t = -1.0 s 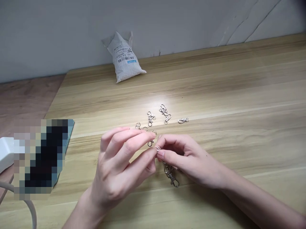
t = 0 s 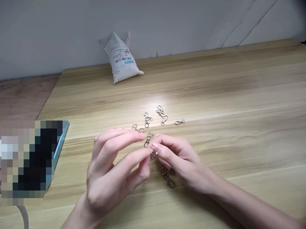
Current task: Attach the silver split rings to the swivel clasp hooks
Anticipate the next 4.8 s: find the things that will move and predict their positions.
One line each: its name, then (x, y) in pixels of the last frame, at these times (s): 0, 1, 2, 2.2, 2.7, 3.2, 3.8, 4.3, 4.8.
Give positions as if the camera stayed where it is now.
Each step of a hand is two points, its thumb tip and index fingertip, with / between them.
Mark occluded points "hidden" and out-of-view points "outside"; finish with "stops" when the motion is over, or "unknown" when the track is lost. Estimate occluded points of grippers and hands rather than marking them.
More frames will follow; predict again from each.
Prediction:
silver swivel clasp hook: (154, 153) (155, 146) (153, 143) (153, 143) (153, 145) (154, 149) (153, 147) (154, 141) (153, 142)
left hand: (141, 151)/(152, 153) (147, 146)/(152, 149) (147, 145)/(150, 150) (147, 146)/(149, 150) (147, 147)/(149, 150) (149, 151)/(151, 153) (149, 150)/(150, 153) (109, 131)/(103, 126) (103, 138)/(95, 135)
right hand: (154, 145)/(156, 161) (155, 149)/(152, 150) (161, 143)/(159, 151) (160, 143)/(160, 150) (161, 145)/(165, 154) (161, 148)/(165, 158) (158, 148)/(162, 152) (161, 142)/(161, 145) (161, 142)/(160, 145)

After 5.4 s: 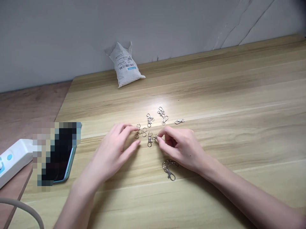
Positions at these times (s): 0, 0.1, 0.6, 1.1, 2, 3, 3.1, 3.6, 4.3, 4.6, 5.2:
silver swivel clasp hook: (155, 138) (155, 138) (156, 136) (156, 135) (154, 138) (159, 136) (159, 136) (157, 139) (155, 140) (149, 138) (151, 142)
left hand: (138, 141)/(138, 132) (146, 144)/(147, 129) (151, 140)/(149, 123) (143, 137)/(148, 127) (152, 141)/(153, 139) (160, 153)/(162, 145) (162, 152)/(164, 147) (153, 142)/(155, 142) (150, 142)/(153, 141) (144, 138)/(146, 141) (147, 140)/(151, 141)
right hand: (161, 139)/(160, 142) (161, 139)/(160, 142) (162, 138)/(160, 140) (163, 137)/(163, 140) (162, 139)/(159, 141) (164, 137)/(161, 138) (165, 136)/(162, 136) (160, 138)/(159, 140) (161, 143)/(157, 142) (158, 142)/(161, 146) (154, 142)/(155, 146)

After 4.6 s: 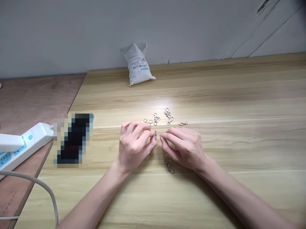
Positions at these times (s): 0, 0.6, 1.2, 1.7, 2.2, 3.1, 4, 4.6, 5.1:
left hand: (151, 134)/(153, 137) (154, 136)/(158, 137) (152, 136)/(155, 138) (150, 135)/(152, 138) (155, 138)/(156, 140) (155, 140)/(154, 142) (155, 140)/(156, 142) (152, 138)/(155, 142) (155, 141)/(157, 140)
right hand: (164, 139)/(165, 143) (161, 138)/(161, 142) (162, 145)/(166, 148) (164, 138)/(166, 142) (160, 140)/(160, 143) (163, 140)/(163, 147) (163, 136)/(165, 144) stops

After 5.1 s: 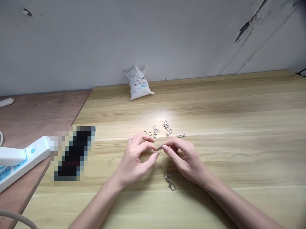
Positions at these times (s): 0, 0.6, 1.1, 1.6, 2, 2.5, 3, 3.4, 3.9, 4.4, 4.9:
silver swivel clasp hook: (160, 148) (158, 147) (159, 148) (158, 155) (162, 148) (158, 145) (163, 144) (160, 152) (162, 154) stops
silver split ring: hidden hidden hidden hidden hidden (152, 150) (158, 153) (154, 151) (155, 150) (156, 148) (160, 145)
left hand: (155, 154)/(157, 153) (151, 146)/(151, 149) (153, 150)/(157, 150) (156, 155)/(162, 159) (158, 152)/(160, 148) (152, 145)/(153, 146) (156, 154)/(158, 156) (150, 152)/(151, 154) (155, 152)/(158, 146) (152, 146)/(154, 146) (156, 148)/(156, 150)
right hand: (165, 149)/(164, 153) (165, 148)/(164, 152) (164, 151)/(162, 153) (162, 156)/(158, 157) (167, 150)/(164, 149) (166, 149)/(162, 148) (170, 148)/(165, 147) (168, 150)/(167, 154) (190, 144)/(187, 144) (194, 150)/(189, 150) (164, 151)/(159, 147)

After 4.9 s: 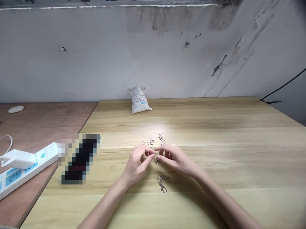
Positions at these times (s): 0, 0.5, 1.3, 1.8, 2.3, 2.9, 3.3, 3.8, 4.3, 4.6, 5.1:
silver swivel clasp hook: (163, 188) (163, 188) (163, 188) (163, 188) (163, 188) (163, 188) (163, 188) (163, 188) (163, 188) (163, 188) (163, 181)
silver split ring: (156, 153) (152, 150) (151, 150) (149, 149) (149, 156) (148, 167) stops
left hand: (153, 155)/(153, 157) (150, 153)/(150, 150) (147, 151)/(149, 153) (147, 150)/(149, 150) (146, 160)/(147, 162) (141, 154)/(143, 148) (140, 150)/(142, 147) (154, 161)/(154, 142) (146, 177)/(150, 159) (159, 177)/(162, 173) (160, 175)/(161, 175)
right hand: (160, 158)/(156, 154) (153, 151)/(149, 153) (154, 151)/(153, 152) (154, 152)/(150, 153) (159, 154)/(158, 156) (158, 154)/(158, 158) (159, 153)/(158, 156) (170, 140)/(168, 138) (173, 191)/(168, 173) (171, 184)/(165, 173) (166, 175)/(164, 175)

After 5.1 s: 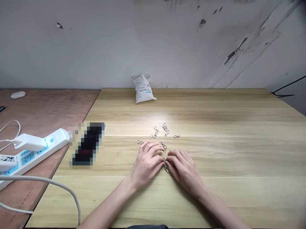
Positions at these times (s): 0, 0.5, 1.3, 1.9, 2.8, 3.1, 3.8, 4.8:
silver swivel clasp hook: (166, 167) (164, 163) (160, 156) (157, 158) (160, 157) (154, 164) (157, 150) hidden
silver swivel clasp hook: (169, 166) (169, 166) (169, 166) (169, 166) (169, 166) (169, 166) (170, 147) (163, 144)
left hand: (163, 161)/(164, 161) (156, 158)/(155, 158) (154, 156)/(159, 157) (153, 156)/(156, 156) (153, 156)/(156, 157) (153, 156)/(156, 157) (144, 151)/(148, 150) (162, 147)/(163, 148)
right hand: (169, 161)/(167, 161) (158, 158)/(155, 159) (161, 154)/(163, 163) (158, 161)/(159, 166) (167, 159)/(161, 162) (160, 170)/(154, 173) (173, 152)/(171, 149) (169, 146)/(168, 147)

